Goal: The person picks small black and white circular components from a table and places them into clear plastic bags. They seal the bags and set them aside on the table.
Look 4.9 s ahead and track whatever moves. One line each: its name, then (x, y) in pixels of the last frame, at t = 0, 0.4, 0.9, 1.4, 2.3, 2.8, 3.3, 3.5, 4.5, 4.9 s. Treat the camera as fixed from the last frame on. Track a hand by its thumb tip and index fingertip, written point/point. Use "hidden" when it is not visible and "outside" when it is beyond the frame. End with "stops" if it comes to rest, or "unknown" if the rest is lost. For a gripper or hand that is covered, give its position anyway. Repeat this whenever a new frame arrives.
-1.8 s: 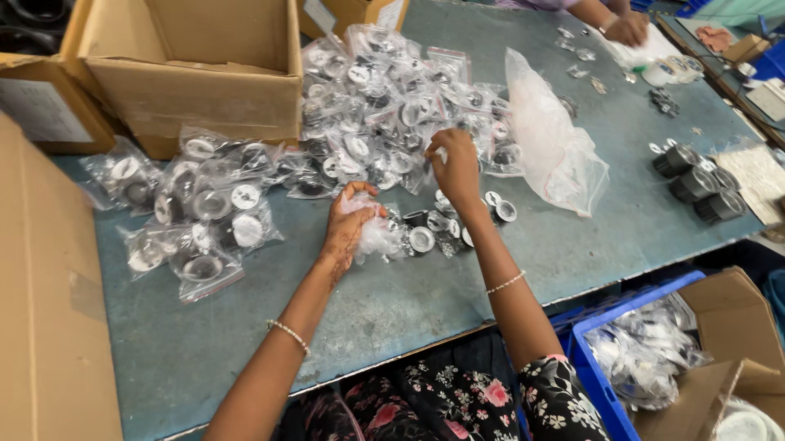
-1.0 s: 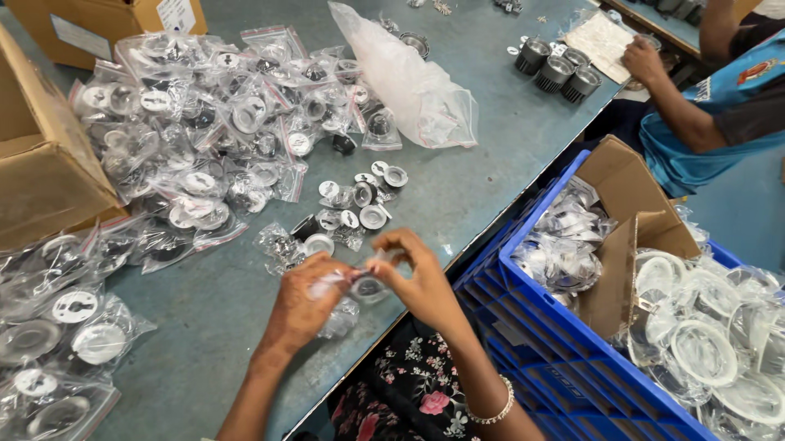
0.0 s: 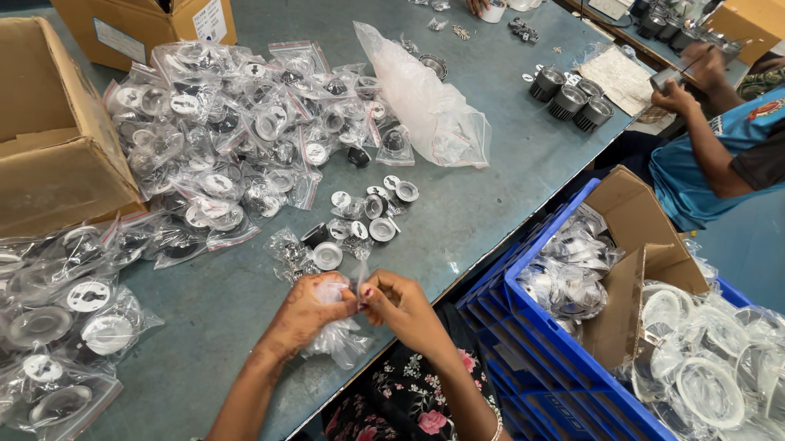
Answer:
bunch of empty clear bags: (335, 328) (335, 325) (329, 329) (302, 299) (307, 283) (306, 281) (307, 290) (267, 264) (293, 318) (342, 360)
small clear zip bag: (359, 296) (364, 295) (362, 299) (329, 274) (379, 217) (378, 190) (362, 186) (264, 251) hidden hidden
small clear zip bag: hidden hidden hidden hidden hidden hidden hidden hidden (359, 272) (384, 280)
left hand: (361, 302)/(356, 301) (361, 293)/(358, 299) (346, 293)/(347, 302) (309, 275)/(304, 271) (297, 252)/(303, 251) (297, 249)/(302, 257) (294, 247)/(302, 234) (222, 234)/(240, 225) (311, 270)/(322, 264) (359, 316)/(349, 308)
right hand: (363, 289)/(362, 304) (372, 285)/(364, 299) (378, 296)/(377, 311) (376, 276)/(351, 273) (396, 177)/(398, 178) (381, 151)/(384, 151) (384, 148)/(385, 147) (276, 220)/(260, 213) (365, 266)/(357, 262) (393, 272)/(382, 271)

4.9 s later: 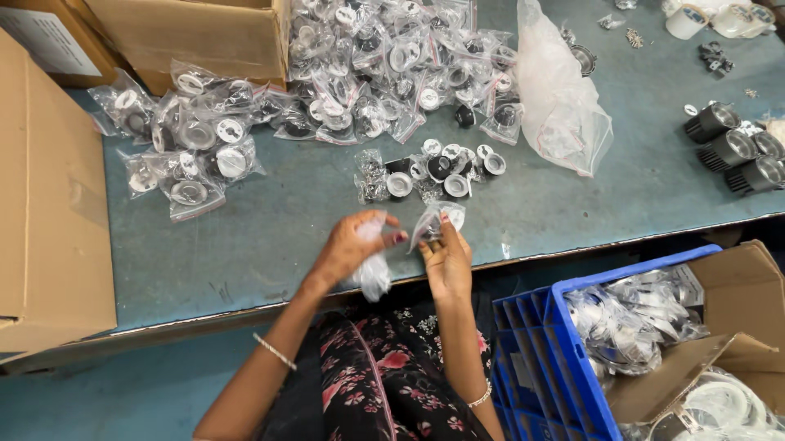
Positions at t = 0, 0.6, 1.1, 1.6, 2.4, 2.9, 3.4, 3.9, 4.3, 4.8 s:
bunch of empty clear bags: (372, 263) (356, 273) (370, 291) (365, 256) (398, 221) (332, 189) (331, 195) (329, 170) (327, 176) (324, 189)
small clear zip bag: (435, 225) (378, 234) (398, 247) (400, 249) (485, 215) (509, 165) (507, 143) (344, 147) hidden hidden
left hand: (401, 236)/(396, 229) (372, 245)/(375, 242) (396, 270)/(392, 268) (378, 239)/(379, 224) (416, 188)/(412, 195) (336, 158)/(336, 161) (344, 161)/(342, 164) (315, 139)/(326, 131) (325, 154)/(327, 132) (323, 167)/(345, 151)
right hand: (446, 222)/(438, 218) (398, 252)/(398, 247) (410, 250)/(396, 262) (417, 263)/(419, 280) (512, 229)/(505, 225) (520, 144)/(522, 135) (538, 119)/(537, 112) (380, 127)/(379, 117) (395, 129)/(405, 125) (392, 128)/(402, 122)

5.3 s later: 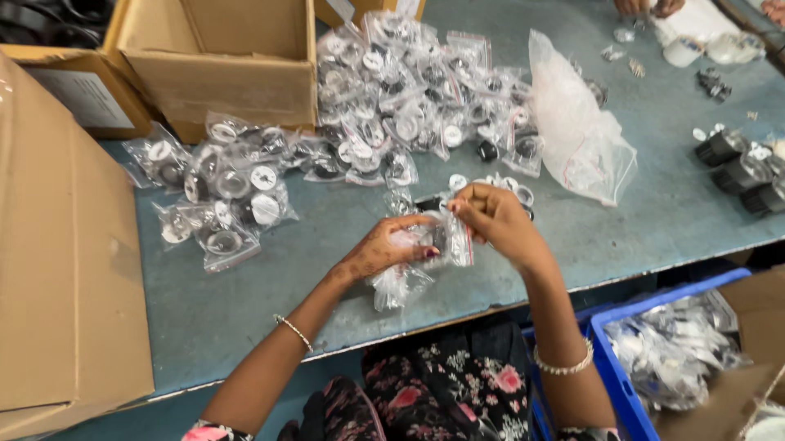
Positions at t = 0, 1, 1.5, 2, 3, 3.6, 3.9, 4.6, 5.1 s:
bunch of empty clear bags: (392, 277) (400, 303) (401, 300) (404, 298) (401, 288) (404, 264) (402, 254) (397, 237) (400, 250)
small clear zip bag: (449, 236) (427, 296) (429, 291) (431, 289) (438, 274) (450, 234) (434, 229) (451, 173) (428, 173)
left hand: (432, 255)/(436, 228) (438, 275)/(433, 278) (428, 272)/(431, 271) (428, 270)/(435, 265) (422, 268)/(422, 262) (406, 229)/(408, 227) (399, 221)/(404, 218) (389, 204)/(394, 214) (397, 205)/(407, 199)
right hand: (455, 207)/(455, 215) (436, 281)/(435, 284) (443, 278)/(439, 278) (444, 279)/(435, 288) (469, 261)/(452, 262) (488, 225)/(473, 223) (467, 217)/(451, 217) (477, 151)/(475, 147) (462, 161)/(461, 165)

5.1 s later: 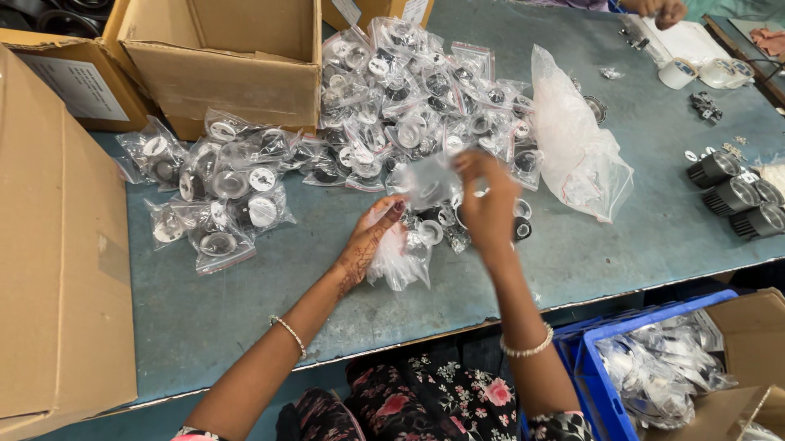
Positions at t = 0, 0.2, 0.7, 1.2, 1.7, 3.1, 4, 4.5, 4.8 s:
bunch of empty clear bags: (397, 255) (375, 230) (349, 211) (396, 242) (402, 291) (397, 279) (396, 247) stops
small clear zip bag: (429, 179) (373, 205) hidden hidden hidden hidden hidden hidden hidden
small clear zip bag: hidden hidden (371, 160) (432, 212) (425, 273) (429, 261) (455, 195) (480, 202) (478, 181)
left hand: (396, 209)/(406, 204) (362, 195)/(364, 191) (338, 193)/(335, 173) (423, 240)/(409, 224) (426, 268)/(425, 268) (402, 243)/(415, 227) (393, 214)/(394, 211) stops
right hand: (464, 168)/(463, 172) (383, 201)/(374, 201) (375, 157)/(381, 152) (445, 213)/(447, 203) (460, 269)/(468, 266) (448, 268)/(432, 257) (473, 173)/(470, 167) (491, 190)/(499, 183) (487, 167)/(496, 165)

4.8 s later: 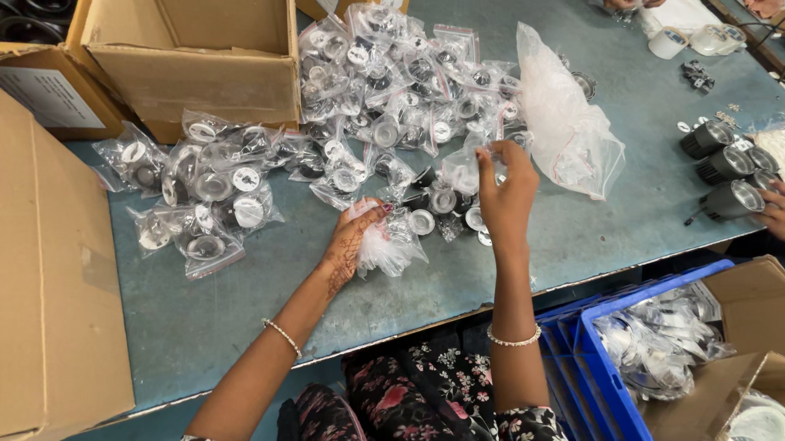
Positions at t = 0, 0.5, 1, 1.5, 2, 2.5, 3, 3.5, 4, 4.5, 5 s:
bunch of empty clear bags: (385, 244) (383, 239) (277, 195) (362, 264) (378, 283) (385, 290) (353, 241) (378, 281) (380, 260) (379, 256) (378, 244)
small clear zip bag: (467, 168) (400, 200) hidden hidden hidden hidden hidden hidden hidden hidden hidden
small clear zip bag: (340, 184) (340, 184) (334, 180) (419, 265) (422, 264) (419, 261) (446, 252) (412, 255) (448, 218) (455, 169) (383, 221)
left hand: (382, 209)/(382, 206) (371, 193)/(379, 196) (252, 158)/(255, 153) (396, 238)/(398, 231) (412, 261)/(412, 258) (415, 264)/(416, 261) (351, 193)/(357, 195) (406, 250)/(407, 245) (389, 220)/(397, 214) (386, 216)/(394, 216) (367, 210)/(380, 209)
right hand: (476, 152)/(485, 150) (401, 198)/(400, 189) (336, 201)/(338, 180) (422, 242)/(418, 241) (436, 252)/(448, 253) (431, 253)/(417, 265) (465, 253)/(456, 272) (454, 245)/(434, 248) (480, 215)/(463, 216) (481, 148)/(482, 149) (413, 245)/(403, 221)

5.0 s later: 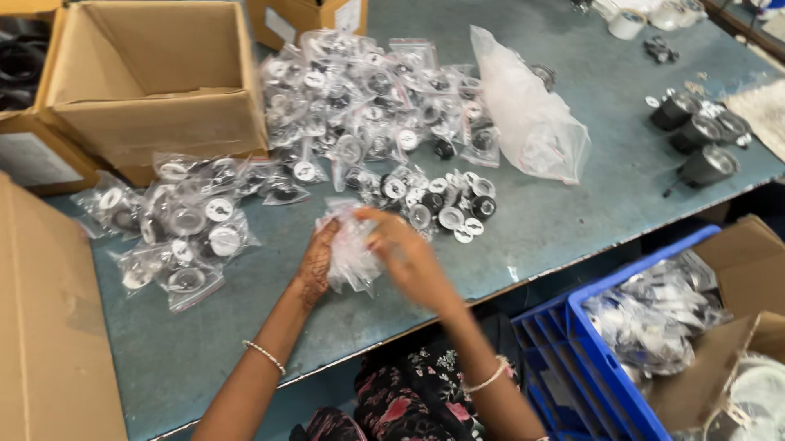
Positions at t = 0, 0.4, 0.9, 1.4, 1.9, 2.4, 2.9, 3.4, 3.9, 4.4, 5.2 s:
bunch of empty clear bags: (351, 249) (390, 241) (548, 219) (533, 155) hidden hidden hidden hidden hidden hidden hidden
black cup with pale inside: hidden hidden hidden hidden (483, 197) (483, 197) (483, 197) (483, 197) (482, 208) (497, 203) (501, 219)
small packets of screws: (364, 220) (364, 220) (364, 220) (364, 220) (364, 220) (364, 220) (364, 220) (364, 220) (364, 220) (352, 214) (328, 220)
left hand: (340, 219)/(355, 217) (356, 210)/(390, 216) (536, 227)/(532, 206) (536, 125)/(528, 85) (540, 135)/(548, 118) (529, 136)/(534, 130) (540, 134)/(543, 124) (519, 155)/(506, 114) (355, 192)/(349, 169) (398, 235)/(393, 210) (341, 237)/(332, 214)
right hand: (376, 244)/(366, 223) (384, 288)/(385, 241) (552, 224)/(555, 211) (534, 153)/(538, 142) (497, 83)/(494, 74) (488, 67)/(483, 62) (534, 113)/(523, 111) (511, 202)/(517, 187) (473, 216)/(479, 195) (490, 209)/(499, 196) (418, 232)/(424, 221)

